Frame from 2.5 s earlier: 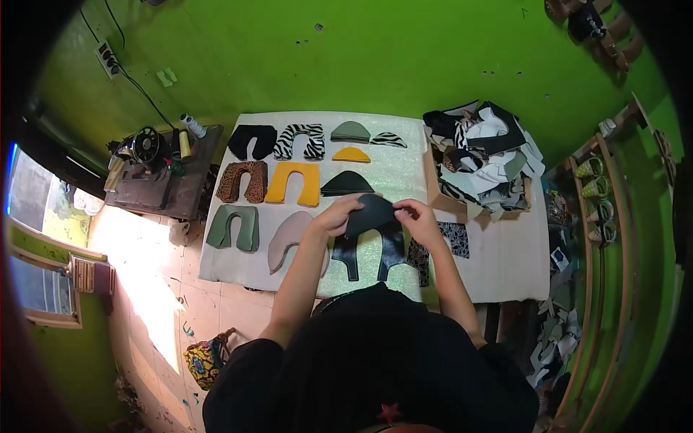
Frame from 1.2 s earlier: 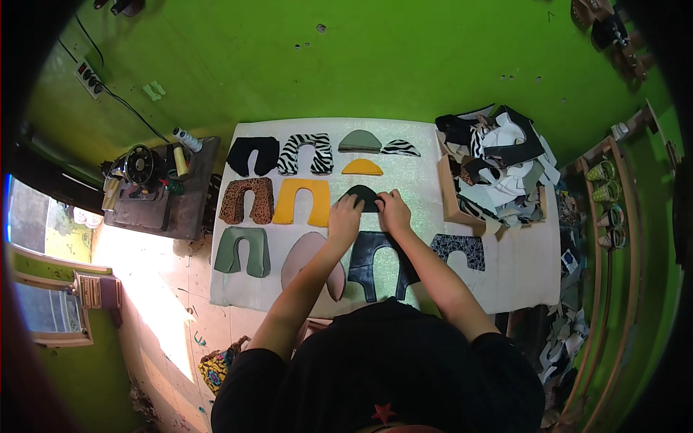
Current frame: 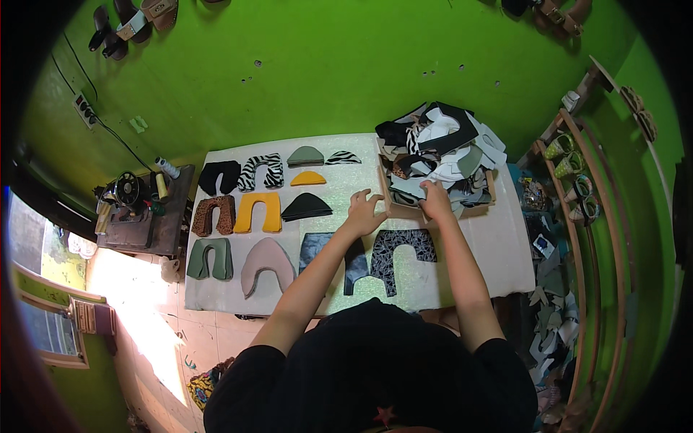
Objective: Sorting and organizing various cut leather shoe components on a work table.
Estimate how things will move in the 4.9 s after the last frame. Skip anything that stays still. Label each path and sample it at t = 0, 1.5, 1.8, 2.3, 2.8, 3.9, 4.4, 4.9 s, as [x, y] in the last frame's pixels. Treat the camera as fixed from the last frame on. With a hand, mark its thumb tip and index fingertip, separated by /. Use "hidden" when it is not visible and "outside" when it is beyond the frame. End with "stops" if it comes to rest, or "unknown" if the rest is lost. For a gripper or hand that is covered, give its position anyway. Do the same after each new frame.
glossy black half-moon leather piece: hidden hidden hidden [405, 108] [405, 156] [388, 187] [375, 205] [340, 219]
left hand: [388, 215]/[382, 197] [395, 176]/[396, 175] [400, 179]/[400, 179] [397, 177]/[400, 178] [384, 175]/[385, 168] [377, 210]/[380, 198] [361, 223]/[366, 211] [337, 238]/[329, 214]
right hand: [422, 203]/[423, 184] [403, 129]/[401, 120] [405, 124]/[405, 122] [407, 109]/[410, 106] [420, 167]/[416, 162] [391, 217]/[388, 208] [387, 216]/[392, 187] [355, 230]/[360, 205]

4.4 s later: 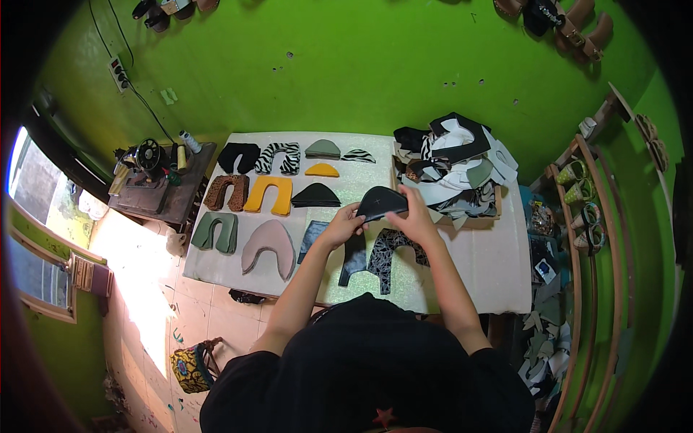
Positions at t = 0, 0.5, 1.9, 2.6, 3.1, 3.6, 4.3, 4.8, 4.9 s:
glossy black half-moon leather piece: [381, 201] [347, 212] [320, 196] [321, 196] [315, 195] stops
left hand: [366, 217]/[372, 207] [341, 229]/[337, 205] [308, 209]/[306, 194] [308, 205]/[309, 197] [348, 219]/[341, 191] [416, 233]/[424, 211] [421, 214]/[421, 193] [418, 186]/[419, 181] [416, 181]/[417, 176]
right hand: [391, 212]/[400, 186] [359, 224]/[367, 201] [333, 207]/[337, 201] [336, 219]/[338, 202] [391, 217]/[391, 211] [430, 223]/[439, 212] [451, 183]/[449, 175] stops

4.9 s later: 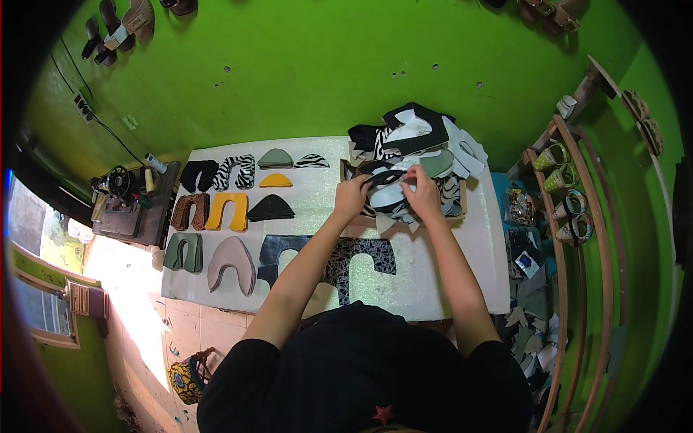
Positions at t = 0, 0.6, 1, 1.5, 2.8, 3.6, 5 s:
black and grey patterned U-shaped piece: hidden hidden hidden hidden hidden [384, 158] [348, 230]
bunch of grey and white leather cutouts: [388, 186] [385, 189] [390, 181] [396, 171] [395, 180] hidden hidden
left hand: [368, 184]/[370, 178] [364, 186]/[369, 177] [378, 200]/[380, 181] [377, 182]/[380, 176] [364, 188]/[378, 177] [345, 183]/[351, 183] [324, 231]/[343, 229]
right hand: [404, 182]/[407, 177] [408, 196]/[406, 190] [408, 178]/[411, 176] [415, 172]/[417, 170] [420, 184]/[417, 172] [420, 174]/[425, 166] [385, 220]/[377, 205]

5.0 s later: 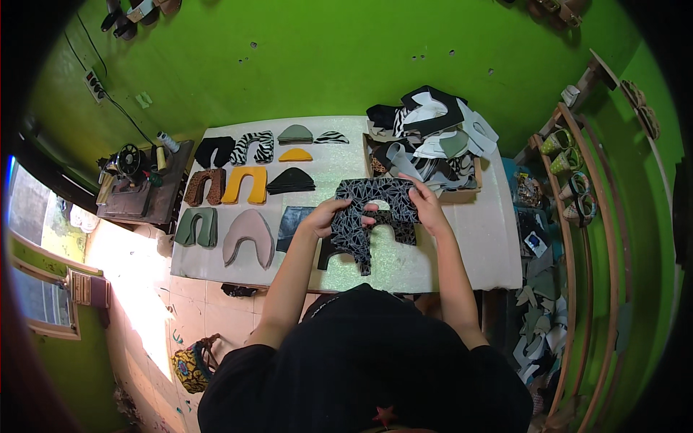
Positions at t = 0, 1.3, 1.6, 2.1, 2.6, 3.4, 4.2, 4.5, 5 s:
black and grey patterned U-shaped piece: [375, 195] [382, 223] stops
black leather cutout: hidden hidden hidden hidden hidden hidden [393, 150] [392, 154] [383, 111]
left hand: [350, 197]/[367, 197] [355, 248]/[350, 232] [354, 249]/[353, 227] [352, 249]/[352, 231] [379, 252]/[378, 223] [371, 182]/[373, 175] [382, 165]/[377, 150] [386, 157]/[381, 152] [378, 109]/[374, 106]
right hand: [408, 187]/[400, 174] [412, 230]/[418, 216] [413, 228]/[419, 215] [410, 230]/[412, 224] [384, 241]/[398, 219] [420, 207]/[420, 206] [398, 185]/[399, 176] [396, 181]/[403, 165] [411, 164]/[418, 154]

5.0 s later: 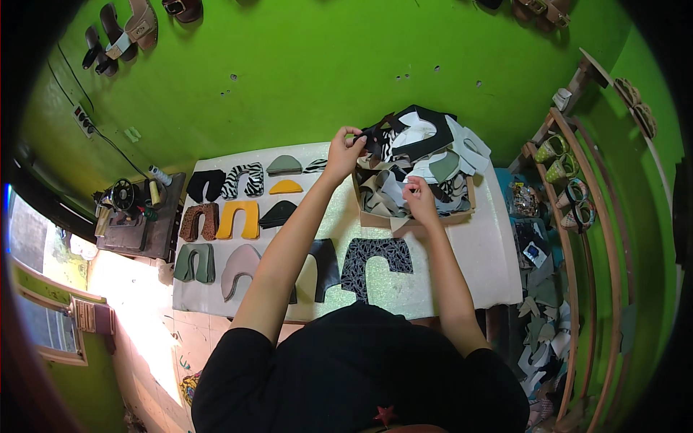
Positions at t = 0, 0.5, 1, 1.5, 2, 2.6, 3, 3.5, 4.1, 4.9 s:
black leather cutout: [369, 139] [392, 179] [390, 176] [390, 176] hidden hidden hidden hidden hidden hidden
sage green U-shaped piece with pale backing: hidden [444, 167] [448, 157] [409, 149] [384, 201] [382, 199] [375, 190] [362, 166] stops
sage green U-shaped leather piece: hidden hidden hidden [443, 156] [443, 156] [436, 164] [382, 191] hidden hidden hidden
left hand: [364, 138]/[360, 134] [393, 214]/[387, 195] [399, 217]/[382, 194] [385, 200]/[381, 183] [352, 170]/[360, 178] [358, 184]/[350, 166] [363, 178]/[355, 166] [411, 187]/[413, 177] [431, 193]/[432, 168] [434, 198]/[433, 168]
right hand: [402, 190]/[408, 178] [454, 189]/[457, 183] [442, 154]/[455, 151] [405, 170]/[406, 164] [414, 210]/[408, 206] [452, 163]/[459, 159] [387, 205]/[388, 199] [451, 153]/[457, 149] [462, 149]/[460, 145] [454, 168]/[453, 158]

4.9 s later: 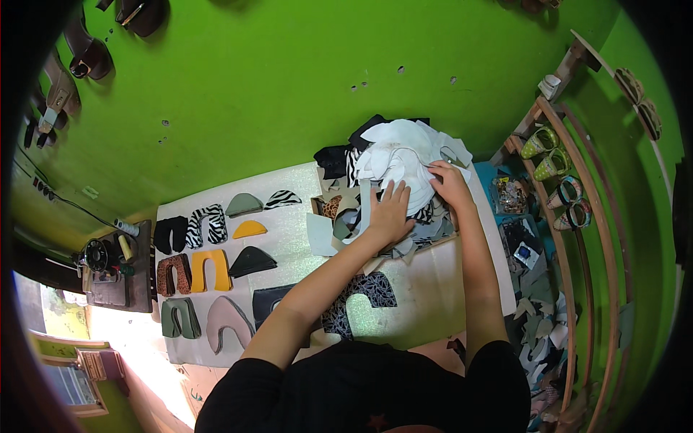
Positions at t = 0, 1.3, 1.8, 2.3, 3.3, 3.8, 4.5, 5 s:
dusty pink U-shaped pieces with white backing: [409, 179] [373, 197] [374, 199] [372, 199] [319, 276] [279, 322] [266, 326] [274, 332]
left hand: [411, 222]/[407, 187] [378, 193]/[384, 195] [378, 197]/[382, 194] [368, 199]/[376, 196] [312, 256]/[337, 279] [247, 299]/[304, 285] [239, 285]/[286, 294] [255, 295]/[290, 291]
right hand: [431, 182]/[430, 170] [403, 206]/[405, 196] [427, 186]/[431, 168] [415, 157]/[417, 152] [329, 256]/[331, 242] [295, 288]/[295, 265] [295, 300]/[297, 288] [290, 306]/[294, 299]

